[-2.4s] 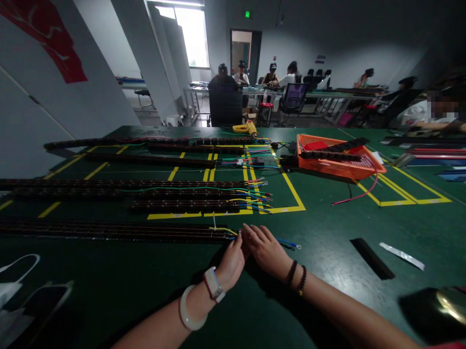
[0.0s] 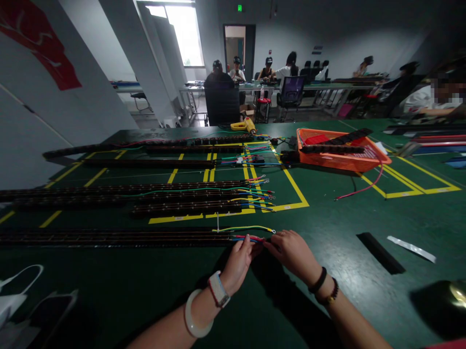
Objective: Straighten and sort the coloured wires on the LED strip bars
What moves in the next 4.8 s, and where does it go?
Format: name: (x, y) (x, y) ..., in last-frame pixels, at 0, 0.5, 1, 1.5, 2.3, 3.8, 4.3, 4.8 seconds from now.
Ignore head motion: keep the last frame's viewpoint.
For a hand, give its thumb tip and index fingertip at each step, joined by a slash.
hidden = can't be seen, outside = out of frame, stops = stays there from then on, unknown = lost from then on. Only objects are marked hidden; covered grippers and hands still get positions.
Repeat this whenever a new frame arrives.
yellow-green wire: (246, 228) (246, 228) (246, 228) (246, 228) (246, 228) (236, 235) (250, 241) (245, 227)
blue wire with ring terminal: (254, 242) (275, 261) (277, 263) (271, 250) (271, 248) (305, 268) (235, 242) (253, 243)
left hand: (250, 236)/(258, 239) (253, 240)/(262, 246) (252, 238)/(262, 246) (254, 239)/(266, 250) (263, 246)/(270, 258) (249, 236)/(254, 237) (249, 236)/(261, 239) (248, 237)/(255, 240)
right hand: (266, 243)/(273, 250) (264, 234)/(273, 240) (269, 241)/(282, 246) (281, 253)/(291, 263) (269, 239)/(270, 230) (258, 250)/(251, 237) (265, 249)/(268, 250) (263, 224)/(270, 228)

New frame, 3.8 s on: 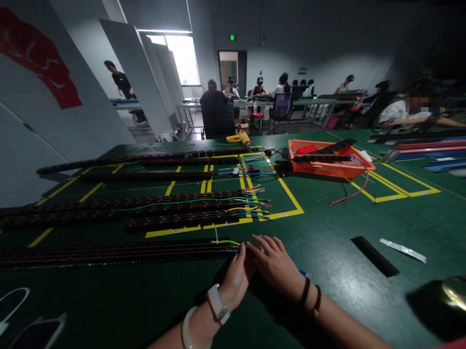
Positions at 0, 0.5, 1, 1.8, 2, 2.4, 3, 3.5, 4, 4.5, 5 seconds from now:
yellow-green wire: (234, 243) (248, 248) (243, 235) (244, 235) (244, 235) (244, 235) (244, 235) (244, 235) (244, 235) (237, 236) (235, 242)
red wire: hidden (255, 251) (255, 249) (251, 246) (253, 246) (245, 242) (252, 244) (252, 244) (252, 244) (243, 246) (237, 246)
blue wire with ring terminal: (303, 273) (234, 251) (251, 252) (249, 251) (251, 251) (267, 260) (239, 250) (261, 252) (260, 252) (242, 251) (237, 250)
left hand: (247, 245)/(252, 245) (247, 244)/(259, 247) (246, 245)/(253, 248) (246, 246)/(254, 248) (247, 245)/(255, 247) (249, 246)/(258, 250) (248, 246)/(257, 249) (256, 250)/(266, 261) (261, 254)/(269, 266) (261, 254)/(270, 267) (255, 252)/(261, 254)
right hand: (257, 258)/(249, 245) (264, 257)/(266, 258) (261, 232)/(267, 235) (259, 253)/(267, 255) (261, 248)/(268, 252) (255, 237)/(265, 238) (262, 246)/(271, 247) (269, 254)/(278, 261) (269, 253)/(277, 254) (249, 253)/(246, 236) (247, 250)/(252, 251)

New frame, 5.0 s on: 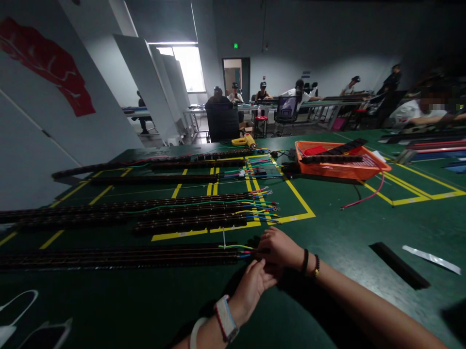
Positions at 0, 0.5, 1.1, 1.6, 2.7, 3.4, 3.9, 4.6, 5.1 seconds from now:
red wire: (246, 252) hidden hidden (263, 262) (269, 267) (264, 262) (258, 256) (259, 266) (259, 266)
blue wire with ring terminal: (245, 256) (292, 251) (306, 265) (244, 258) (263, 259) (247, 258) (290, 278) (276, 261) (268, 259)
left hand: (266, 259)/(271, 260) (258, 253)/(260, 255) (259, 252)/(263, 252) (260, 253)/(264, 256) (262, 254)/(266, 257) (262, 254)/(269, 255) (261, 254)/(269, 259) (268, 258)/(277, 267) (277, 267)/(285, 282)
right hand: (257, 256)/(262, 257) (260, 261)/(257, 259) (266, 270)/(256, 258) (269, 268)/(270, 261) (268, 243)/(272, 242) (273, 251)/(281, 252) (270, 248)/(277, 250) (287, 266)/(289, 270) (288, 263)/(288, 268)

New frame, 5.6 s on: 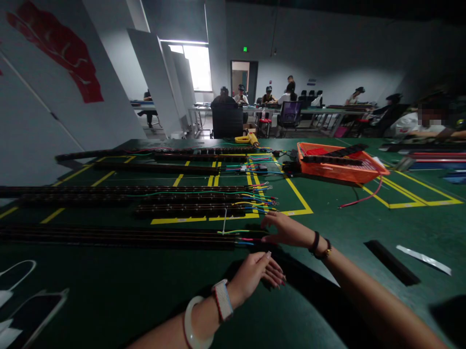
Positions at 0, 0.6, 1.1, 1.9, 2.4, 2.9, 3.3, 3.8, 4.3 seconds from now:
red wire: (251, 239) (251, 241) hidden hidden (246, 240) (267, 245) (265, 243) (262, 241) (256, 237)
blue wire with ring terminal: (251, 243) (250, 245) (301, 249) (243, 243) (243, 244) (276, 251) (285, 255) (285, 257) (288, 264)
left hand: (273, 250)/(281, 269) (271, 251)/(276, 262) (257, 241)/(259, 243) (258, 240)/(262, 244) (258, 239)/(263, 244) (260, 242)/(262, 245) (260, 242)/(263, 244) (261, 242)/(266, 243) (260, 241)/(268, 249)
right hand: (264, 241)/(262, 229) (256, 246)/(259, 246) (257, 250)/(259, 251) (263, 242)/(269, 244) (274, 247)/(279, 247) (266, 227)/(272, 228) (269, 240)/(277, 239) (274, 239)/(280, 241) (269, 232)/(275, 233)

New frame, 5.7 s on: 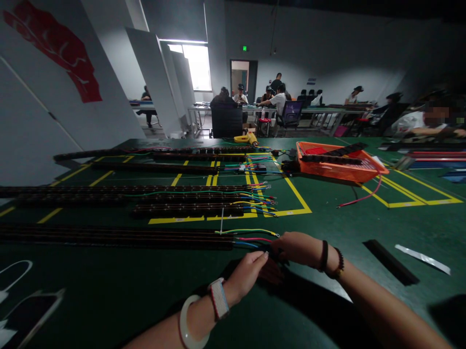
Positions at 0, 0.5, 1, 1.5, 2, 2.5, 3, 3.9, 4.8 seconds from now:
yellow-green wire: (249, 230) (249, 230) (243, 233) (238, 234) (237, 234) (243, 236) (246, 230) stops
red wire: (257, 238) (257, 238) (250, 240) (244, 238) (242, 239) (240, 240) (261, 242) (258, 239) (251, 235)
blue wire with ring terminal: (267, 248) (254, 245) (249, 244) (240, 242) (301, 248) (239, 243) (268, 246) (260, 245) (283, 269)
left hand: (270, 253)/(274, 265) (270, 250)/(278, 268) (269, 250)/(277, 265) (255, 239)/(265, 243) (253, 238)/(257, 238) (252, 235)/(264, 241) (255, 237)/(264, 243) (255, 239)/(263, 242) (256, 238)/(266, 248)
right hand: (283, 253)/(278, 259) (270, 227)/(269, 226) (256, 248)/(256, 243) (256, 242)/(262, 246) (258, 250)/(250, 242) (264, 246)/(265, 244) (266, 229)/(268, 231) (267, 246)/(278, 248) (264, 234)/(276, 235)

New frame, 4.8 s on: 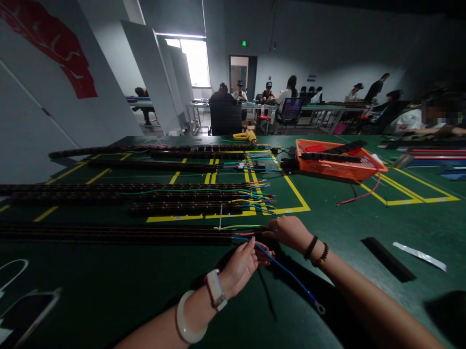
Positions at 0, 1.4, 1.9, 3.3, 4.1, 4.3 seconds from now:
red wire: (250, 234) (251, 234) (250, 235) (240, 236) (262, 241) (262, 242)
blue wire with ring terminal: (282, 268) (255, 242) (248, 239) (237, 239) (259, 242) (274, 250)
left hand: (255, 237)/(265, 246) (264, 243)/(273, 261) (263, 242)/(272, 261) (252, 234)/(257, 235) (256, 236)/(259, 239) (256, 236)/(259, 240)
right hand: (264, 232)/(276, 233) (267, 226)/(271, 224) (252, 240)/(255, 236) (255, 247)/(248, 235) (268, 224)/(275, 227) (264, 222)/(271, 225)

